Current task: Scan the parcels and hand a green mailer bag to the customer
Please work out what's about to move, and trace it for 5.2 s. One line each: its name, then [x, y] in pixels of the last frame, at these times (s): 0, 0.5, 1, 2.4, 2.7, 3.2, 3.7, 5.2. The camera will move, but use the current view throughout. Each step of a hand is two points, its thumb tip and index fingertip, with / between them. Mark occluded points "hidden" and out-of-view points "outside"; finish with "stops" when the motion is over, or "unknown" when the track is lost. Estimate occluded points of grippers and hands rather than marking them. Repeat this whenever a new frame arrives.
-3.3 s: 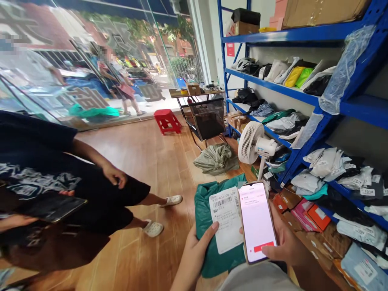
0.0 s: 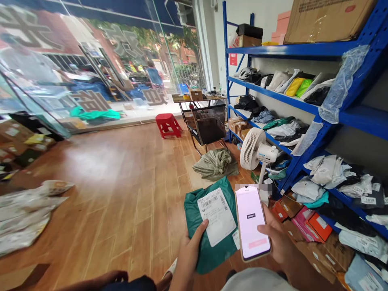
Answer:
green mailer bag: [212, 226] [183, 219] [150, 179] [75, 122] [107, 63] stops
smartphone: [252, 222] [233, 212] [205, 177] [149, 134] [143, 124] [154, 122] [160, 130] [152, 129]
left hand: [206, 221]/[205, 217] [180, 219]/[176, 219] [145, 189]/[143, 192] [67, 155]/[83, 151] [131, 131]/[135, 134] [151, 128]/[150, 125] [156, 130]/[155, 132] [150, 131]/[145, 132]
right hand: [255, 229]/[249, 204] [227, 187]/[225, 199] [205, 165]/[203, 170] [149, 128]/[148, 133] [144, 119]/[143, 123] [152, 113]/[153, 119] unknown

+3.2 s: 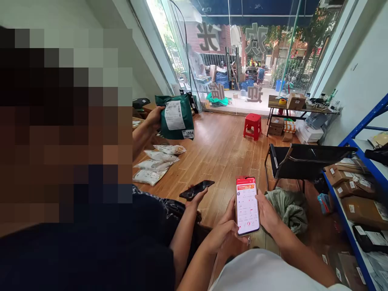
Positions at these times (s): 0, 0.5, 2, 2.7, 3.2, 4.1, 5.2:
smartphone: [247, 206] [249, 215] [238, 226] [238, 224] [240, 223] [229, 221] [227, 225]
left hand: [237, 230]/[240, 192] [243, 234]/[240, 201] [232, 246]/[227, 206] [232, 248]/[229, 205] [229, 254]/[230, 205] [223, 239]/[221, 205] [217, 247]/[220, 205]

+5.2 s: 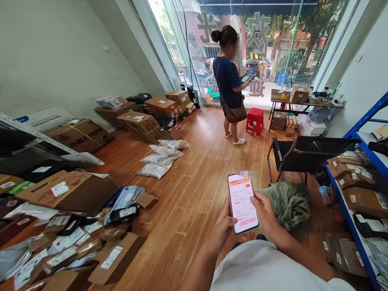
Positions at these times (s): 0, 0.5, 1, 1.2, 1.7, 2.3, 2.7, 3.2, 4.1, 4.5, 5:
left hand: [236, 221]/[234, 189] [235, 223]/[234, 189] [235, 226]/[235, 191] [235, 227]/[236, 191] [235, 229]/[237, 193] [235, 231]/[238, 194] [234, 233]/[238, 195] [236, 234]/[234, 190] [232, 236]/[231, 194] stops
right hand: [250, 197]/[242, 201] [254, 224]/[248, 199] [263, 221]/[258, 192] [263, 222]/[255, 195] [263, 224]/[257, 196] [263, 225]/[258, 196] [262, 225]/[258, 196] [254, 235]/[250, 201] [240, 245]/[233, 216] [238, 250]/[233, 215] [247, 241]/[239, 209]

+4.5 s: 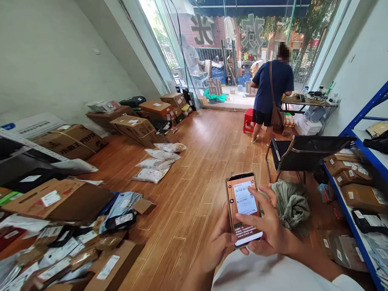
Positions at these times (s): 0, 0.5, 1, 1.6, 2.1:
left hand: [233, 239]/[232, 196] [232, 238]/[230, 196] [229, 239]/[230, 194] [226, 239]/[227, 196] [228, 239]/[224, 197]
right hand: [240, 253]/[234, 218] [249, 244]/[240, 212] [251, 236]/[240, 207] [234, 224]/[226, 191] [234, 227]/[221, 192]

